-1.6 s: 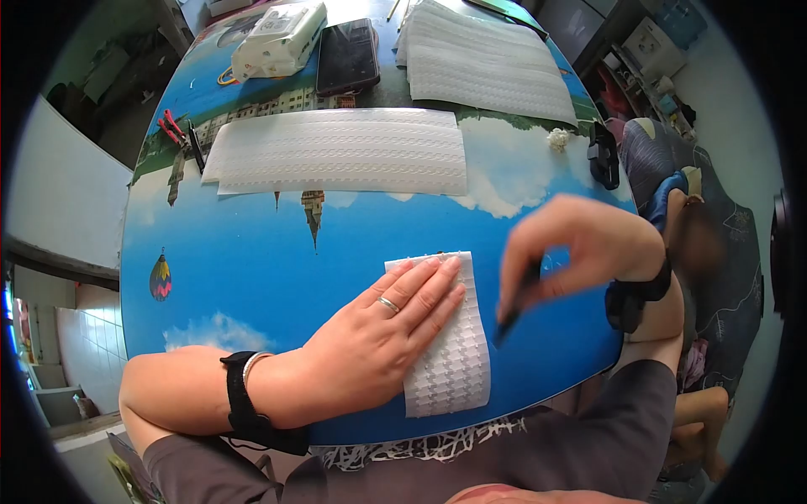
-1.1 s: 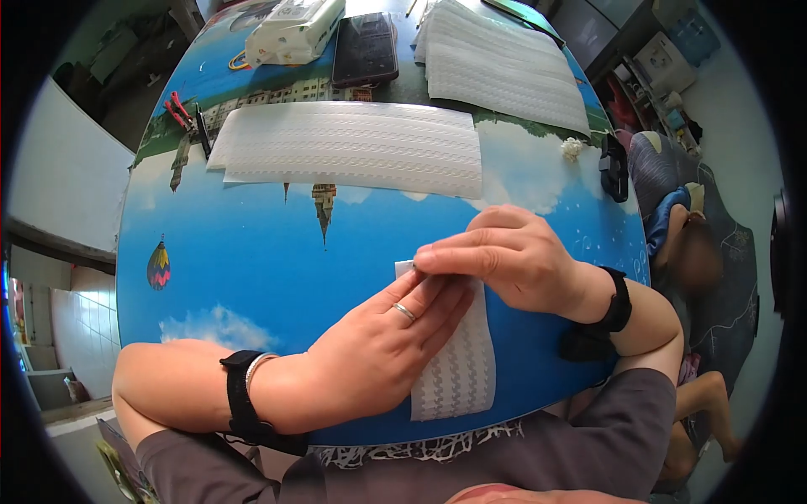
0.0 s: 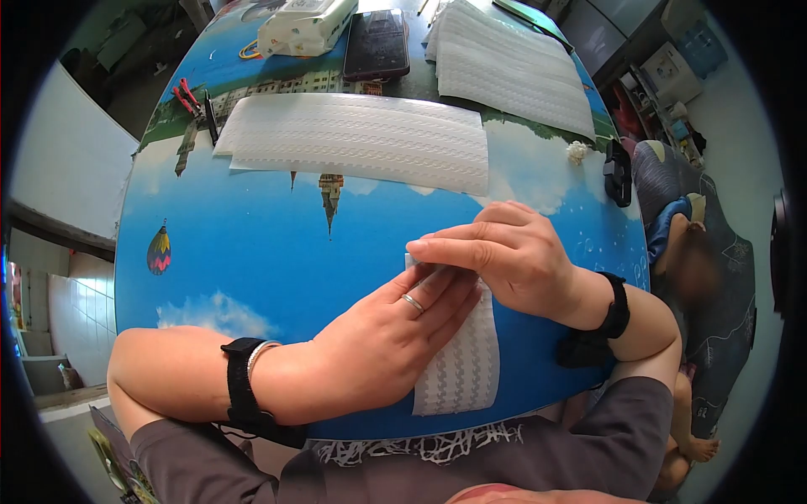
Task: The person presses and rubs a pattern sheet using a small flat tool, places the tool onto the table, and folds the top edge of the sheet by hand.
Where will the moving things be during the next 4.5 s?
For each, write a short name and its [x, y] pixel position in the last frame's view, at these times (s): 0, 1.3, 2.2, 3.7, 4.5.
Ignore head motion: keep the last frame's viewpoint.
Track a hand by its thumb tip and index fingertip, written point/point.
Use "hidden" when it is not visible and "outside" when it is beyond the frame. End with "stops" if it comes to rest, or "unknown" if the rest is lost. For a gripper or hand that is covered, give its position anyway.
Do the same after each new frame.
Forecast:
black flat scraper: hidden [458, 236] [455, 237] [489, 224] [475, 239]
right hand: [456, 259]/[414, 243] [475, 243]/[449, 213] [471, 243]/[440, 212] [504, 233]/[469, 203] [502, 232]/[460, 217]

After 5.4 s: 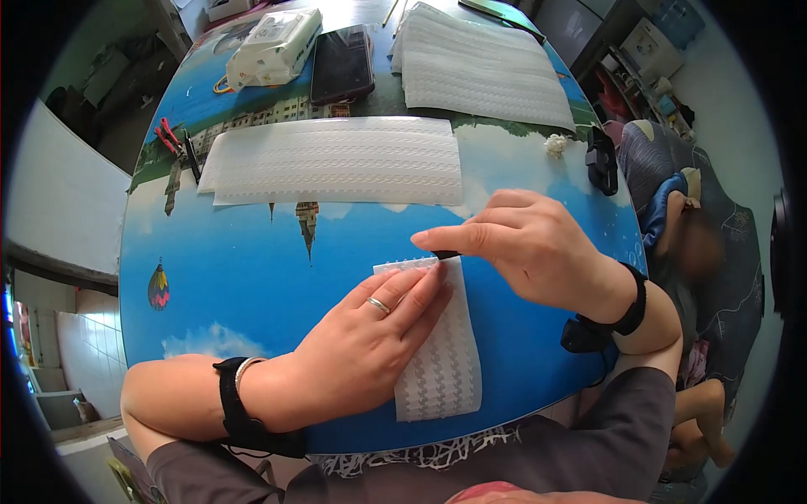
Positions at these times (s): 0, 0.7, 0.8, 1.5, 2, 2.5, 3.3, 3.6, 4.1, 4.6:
black flat scraper: [449, 253] [557, 319] [554, 350] [525, 382] [525, 380] [438, 241] [399, 271] [416, 249] [407, 274] [424, 243]
left hand: [400, 349]/[440, 287] [409, 333]/[451, 272] [410, 331]/[449, 271] [410, 352]/[450, 294] [409, 347]/[449, 288] [407, 355]/[445, 295] [411, 356]/[449, 300] stops
right hand: [474, 244]/[424, 234] [561, 330]/[545, 320] [560, 365]/[543, 357] [533, 386]/[515, 378] [531, 384]/[512, 376] [448, 249]/[415, 212] [435, 271]/[382, 259] [435, 258]/[396, 230] [433, 265]/[383, 257] [434, 255]/[392, 230]

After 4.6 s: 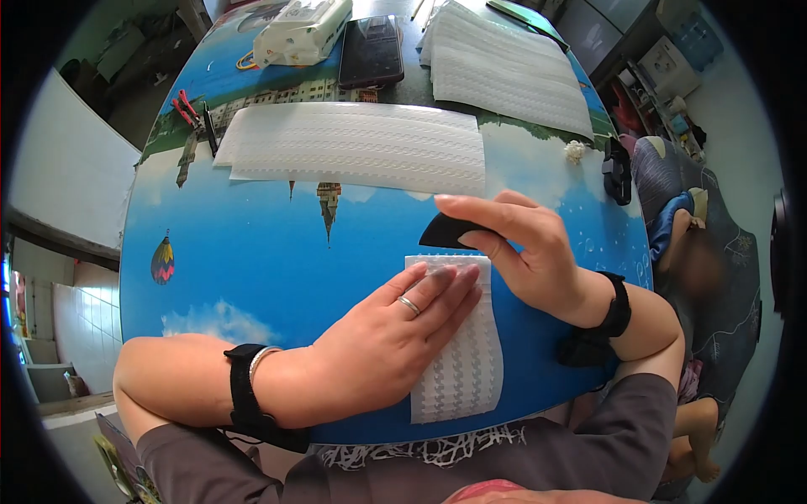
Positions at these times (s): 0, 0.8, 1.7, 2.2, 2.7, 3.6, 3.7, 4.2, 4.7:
black flat scraper: [451, 232] [441, 248] [451, 237] [438, 246] [510, 210] [543, 370] [542, 370] [538, 369] [471, 224]
left hand: [426, 346]/[469, 291] [420, 342]/[464, 289] [418, 338]/[463, 286] [425, 338]/[474, 286] [413, 326]/[463, 272] [421, 341]/[471, 284] [420, 343]/[469, 288] [419, 350]/[470, 289] [422, 343]/[465, 291]
right hand: [458, 245]/[423, 215] [467, 249]/[427, 229] [466, 240]/[440, 205] [461, 245]/[423, 223] [513, 225]/[502, 194] [545, 378]/[531, 366] [545, 378]/[532, 366] [544, 376]/[527, 364] [481, 230]/[463, 193]

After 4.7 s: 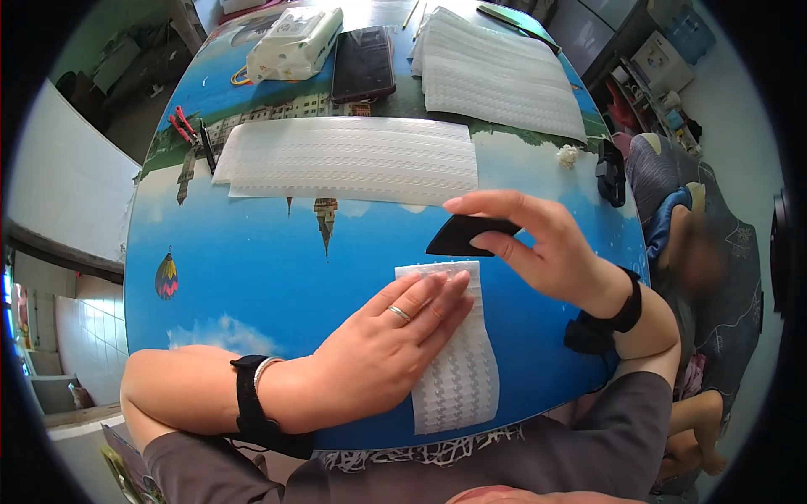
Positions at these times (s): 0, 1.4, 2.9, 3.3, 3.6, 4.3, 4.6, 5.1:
black flat scraper: [463, 236] [416, 264] [458, 228] [444, 249] [432, 251] [500, 171] [581, 313] [539, 368]
left hand: [420, 351]/[460, 300] [422, 354]/[466, 301] [417, 346]/[462, 299] [417, 346]/[460, 298] [423, 346]/[466, 297] [413, 333]/[461, 284] [421, 330]/[461, 271] [417, 328]/[461, 278]
right hand: [473, 241]/[454, 207] [446, 268]/[405, 251] [459, 238]/[437, 199] [460, 246]/[430, 216] [453, 251]/[420, 221] [501, 179]/[494, 138] [578, 324]/[567, 311] [541, 381]/[528, 371]

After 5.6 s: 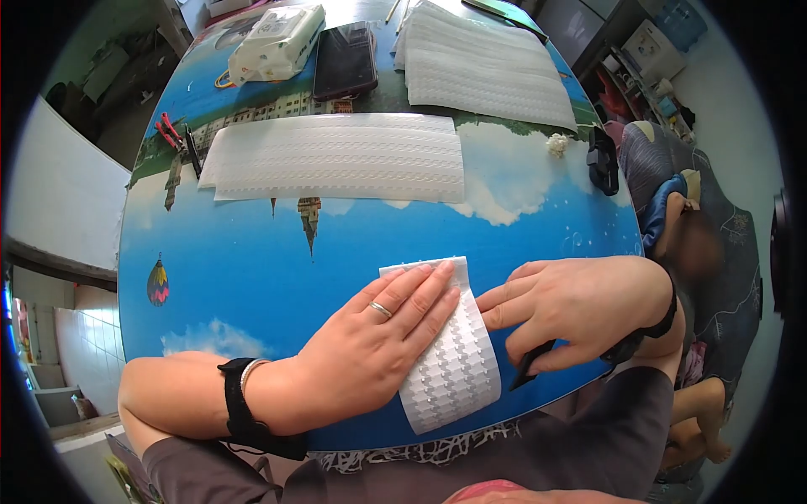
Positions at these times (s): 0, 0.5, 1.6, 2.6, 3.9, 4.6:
black flat scraper: [530, 363] [536, 331] [403, 258] [418, 248] [441, 231] [421, 241]
right hand: [534, 373]/[522, 364] [541, 342]/[525, 336] [433, 260]/[384, 238] [439, 247]/[397, 223] [448, 236]/[421, 200] [437, 247]/[400, 220]

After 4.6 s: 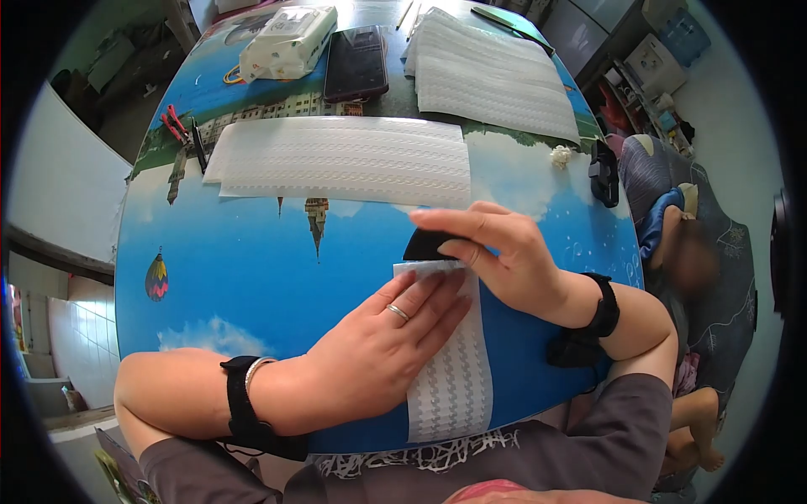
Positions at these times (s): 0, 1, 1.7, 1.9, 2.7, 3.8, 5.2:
black flat scraper: [430, 246] [534, 375] [527, 376] [526, 376] [440, 253] [439, 237] [446, 242]
left hand: [412, 354]/[463, 298] [426, 346]/[464, 278] [415, 350]/[457, 297] [417, 351]/[459, 296] [409, 358]/[455, 300] [408, 364]/[460, 306] [406, 358]/[451, 301]
right hand: [445, 252]/[411, 224] [541, 385]/[526, 380] [530, 383]/[515, 376] [530, 383]/[514, 373] [455, 259]/[426, 233] [445, 256]/[409, 222] [454, 244]/[425, 214]

